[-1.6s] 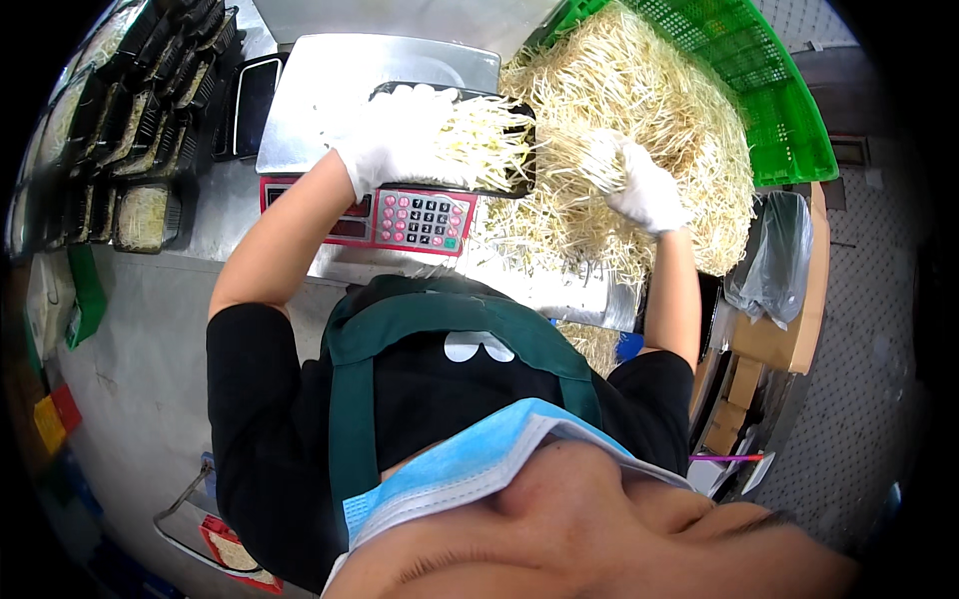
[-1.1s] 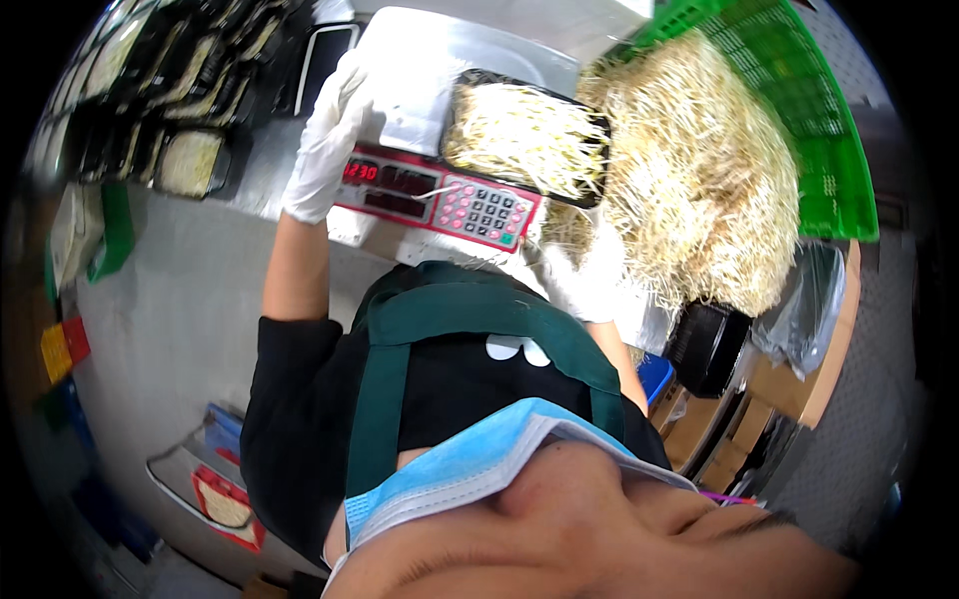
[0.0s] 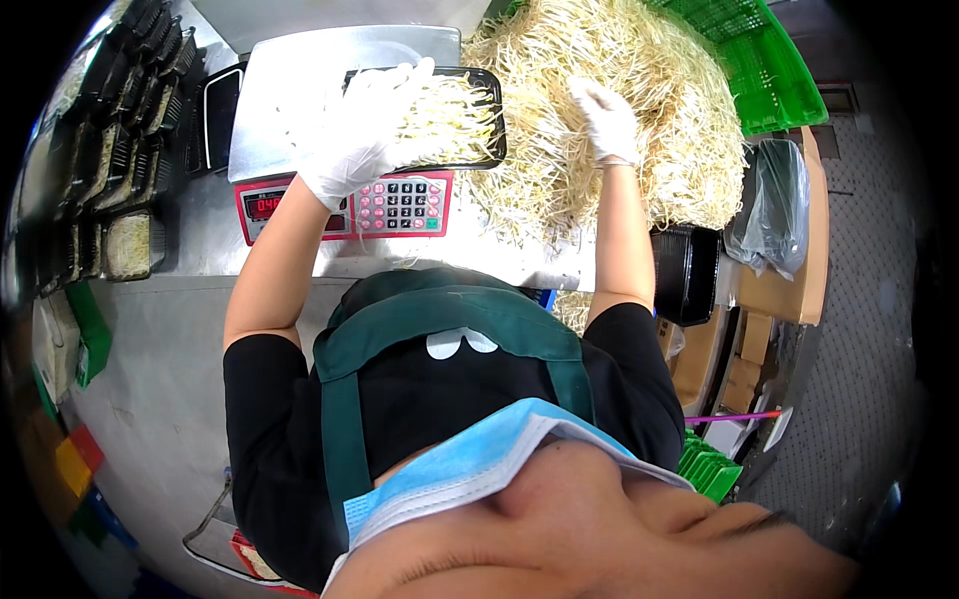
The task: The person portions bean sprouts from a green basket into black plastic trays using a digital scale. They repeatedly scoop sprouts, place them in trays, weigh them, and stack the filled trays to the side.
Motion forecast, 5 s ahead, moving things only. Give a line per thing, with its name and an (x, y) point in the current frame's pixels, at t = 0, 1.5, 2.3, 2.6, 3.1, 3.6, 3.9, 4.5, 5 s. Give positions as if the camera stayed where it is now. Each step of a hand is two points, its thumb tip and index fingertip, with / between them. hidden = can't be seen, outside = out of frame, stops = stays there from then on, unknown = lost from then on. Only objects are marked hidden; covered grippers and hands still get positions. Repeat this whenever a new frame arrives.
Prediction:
black plastic tray: (426, 120) (387, 130) (387, 130) (387, 130) (400, 138) (394, 98) (382, 99) (383, 105) (379, 97)
left hand: (436, 142)/(427, 62) (247, 97)/(228, 45) (228, 165)/(240, 140) (340, 128)/(356, 105) (330, 87)/(342, 82) (365, 91)/(349, 27) (409, 122)/(382, 55) (311, 120)/(326, 112) (434, 201)/(436, 221)
right hand: (569, 88)/(573, 81) (572, 2)/outside (514, 112)/(509, 49) (515, 122)/(510, 98) (468, 94)/(457, 94) (399, 71)/(408, 30) (395, 80)/(409, 34) (356, 56)/(395, 47) (560, 41)/(563, 16)

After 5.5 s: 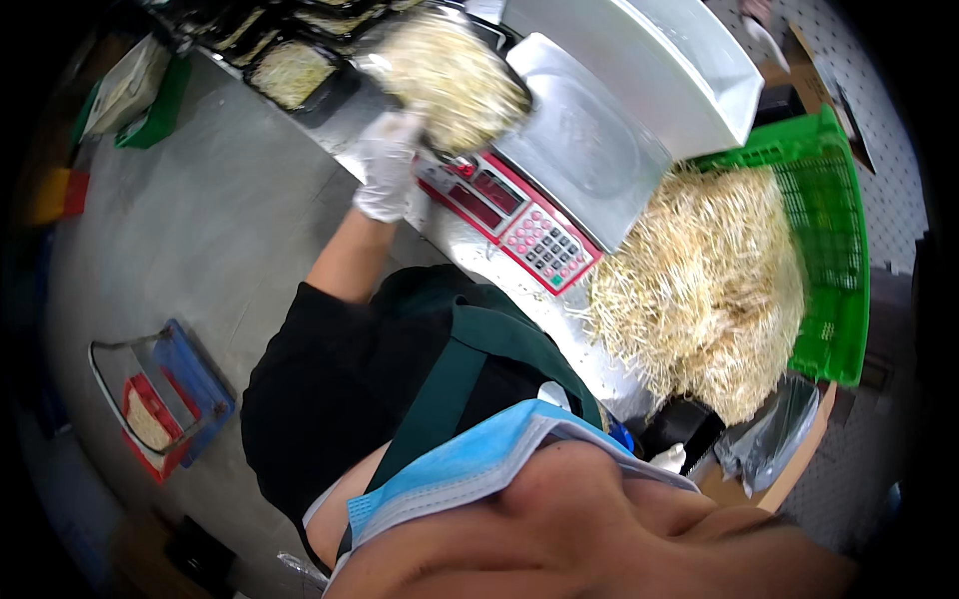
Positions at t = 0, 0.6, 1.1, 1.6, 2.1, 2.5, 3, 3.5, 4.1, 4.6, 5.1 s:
black plastic tray: (447, 81) (265, 59) stops
black plastic tray: hidden (634, 190) (624, 171) (624, 171) (624, 171) (624, 171) (624, 171) (624, 171) (624, 171) (616, 164) (654, 211)
handful of bean sprouts: hidden hidden (657, 273) (639, 306) (652, 297) (686, 294) (646, 280) (645, 282) (654, 275) (684, 297) (647, 185)
left hand: (429, 105)/(434, 118) (259, 124)/(272, 122) (589, 273)/(623, 246) (623, 296)/(647, 278) (629, 280)/(662, 261) (611, 303)/(647, 297) (594, 301)/(629, 279) (519, 306)/(498, 247) (590, 343)/(586, 331) (578, 129)/(599, 92) (632, 194)/(650, 157)
right hand: (675, 448)/(676, 456) (627, 249)/(633, 213) (634, 303)/(689, 277) (640, 326)/(679, 297) (660, 319)/(687, 272) (673, 318)/(710, 284) (615, 295)/(682, 268) (622, 305)/(685, 269) (624, 294)/(685, 262) (664, 301)/(713, 277) (626, 191)/(669, 169)

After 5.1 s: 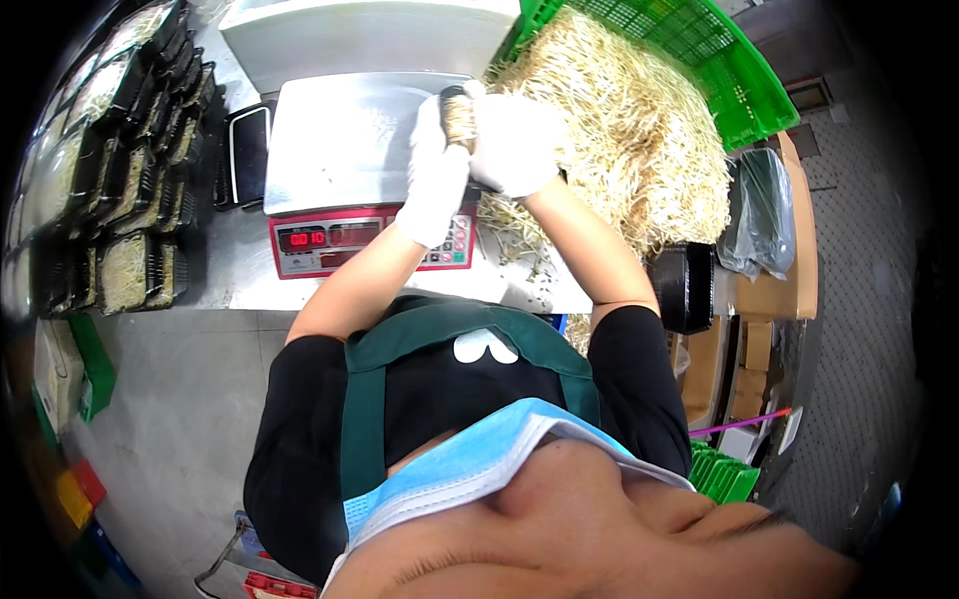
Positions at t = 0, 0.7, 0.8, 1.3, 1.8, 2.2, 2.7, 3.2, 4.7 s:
black plastic tray: (494, 138) (444, 153) stops
handful of bean sprouts: (470, 123) (461, 155) (462, 155) (441, 151) (459, 156) (470, 153) (453, 153) stops
left hand: (461, 142)/(454, 99) (460, 163)/(448, 109) (460, 166)/(450, 111) (345, 132)/(335, 96) (476, 167)/(467, 102) (451, 171)/(467, 104) (436, 133)/(425, 67) (422, 164)/(406, 96) (475, 209)/(447, 87)
right hand: (455, 143)/(478, 95) (505, 171)/(499, 127) (518, 158)/(510, 134) (489, 138)/(472, 110) (547, 138)/(564, 81) (620, 207)/(606, 185) (591, 118)/(587, 102) (543, 135)/(544, 100) outside

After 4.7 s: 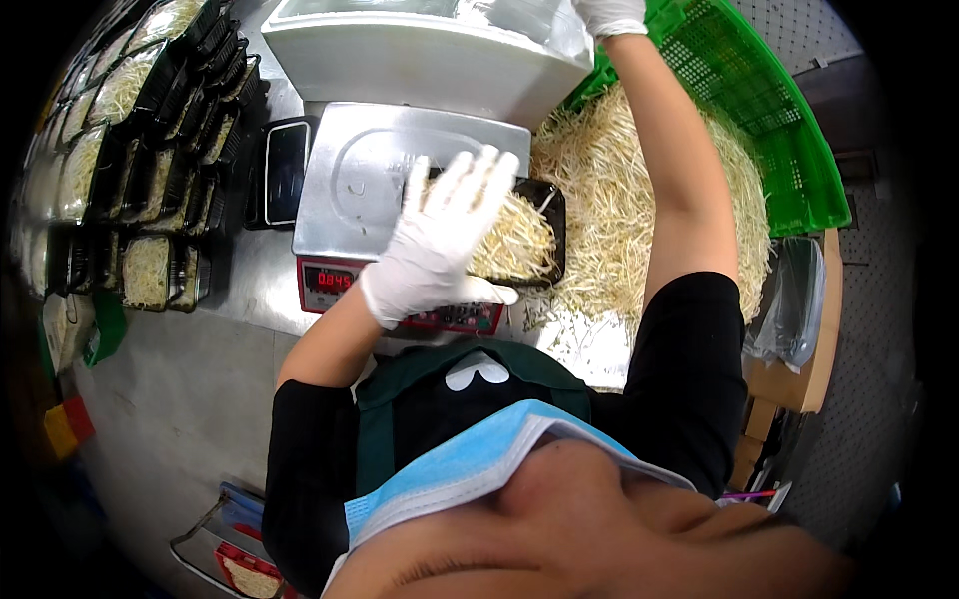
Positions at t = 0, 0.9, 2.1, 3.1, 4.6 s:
black plastic tray: (487, 228) (480, 205) (474, 208) (124, 269) (124, 269)
handful of bean sprouts: (499, 231) (479, 207) (472, 212) (122, 271) (122, 271)
left hand: (508, 297)/(502, 163) (431, 150)/(426, 137) (377, 195)/(400, 195) (241, 233)/(257, 248) (302, 254)/(289, 230)
right hand: outside (551, 160)/(547, 164) (537, 226)/(538, 197) (698, 363)/(701, 362) (553, 267)/(564, 201)

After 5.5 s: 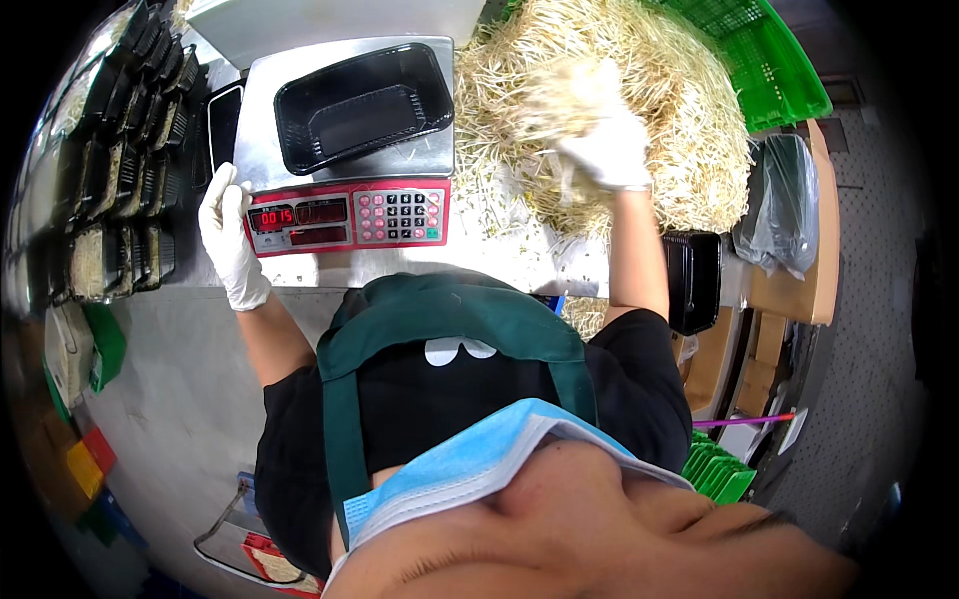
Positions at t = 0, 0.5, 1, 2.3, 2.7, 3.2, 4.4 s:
black plastic tray: (363, 108) (384, 96) (447, 108) (422, 120) (412, 122) (416, 120) (395, 121)
handful of bean sprouts: (566, 102) (568, 119) (426, 101) (450, 118) (409, 124) (427, 121) (394, 122)
left hand: (231, 190)/(226, 171) (326, 122)/(324, 105) (403, 114)/(384, 64) (445, 152)/(420, 100) (378, 118)/(345, 51) (441, 136)/(435, 62) (371, 112)/(344, 53)
right hand: (560, 135)/(603, 75) (543, 149)/(584, 89) (439, 134)/(424, 58) (525, 109)/(513, 91) (502, 101)/(493, 53) (449, 157)/(444, 76) (472, 71)/(472, 38)

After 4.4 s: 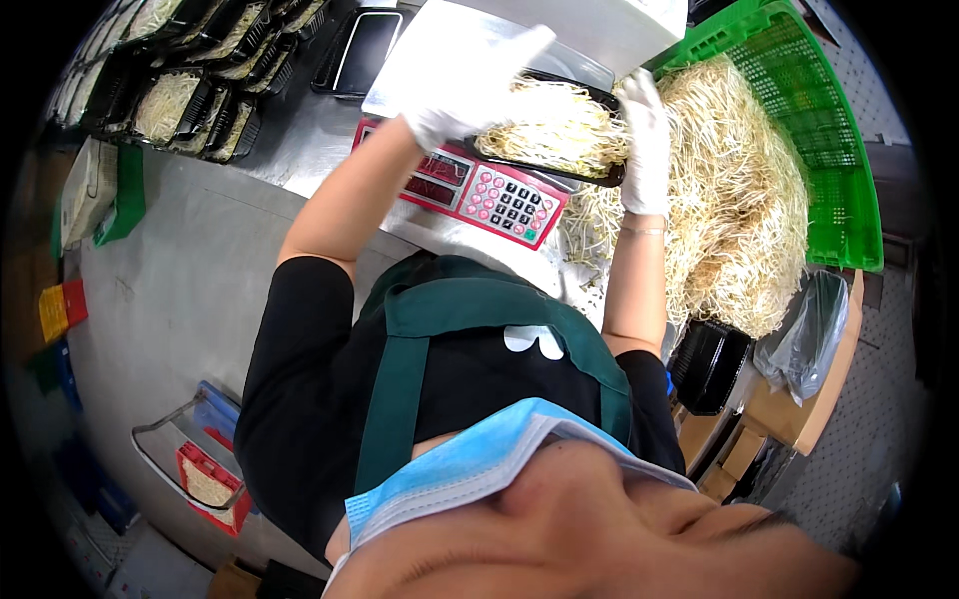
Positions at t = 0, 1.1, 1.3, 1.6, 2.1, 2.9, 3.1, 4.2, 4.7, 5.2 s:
black plastic tray: (550, 127) (550, 127) (550, 127) (550, 127) (550, 127) (530, 107) (527, 108) (348, 68) (130, 102) (184, 58)
black plastic tray: hidden hidden hidden hidden hidden hidden hidden hidden (633, 129) (586, 102)
handful of bean sprouts: (551, 127) (551, 127) (551, 127) (551, 127) (551, 127) (530, 107) (523, 108) (348, 68) (130, 102) (182, 57)
left hand: (537, 102)/(530, 37) (383, 54)/(339, 22) (388, 61)/(338, 21) (388, 44)/(330, 16) (514, 129)/(534, 112) (509, 49)/(512, 50) (500, 48)/(499, 52) (336, 98)/(348, 95) (121, 148)/(130, 136) (497, 203)/(505, 181)
right hand: (632, 112)/(635, 82) (651, 2)/outside outside outside (641, 171)/(641, 150) (595, 89)/(611, 81) (582, 94)/(606, 67) (710, 354)/(713, 364) (638, 177)/(629, 141) (655, 273)/(668, 232)

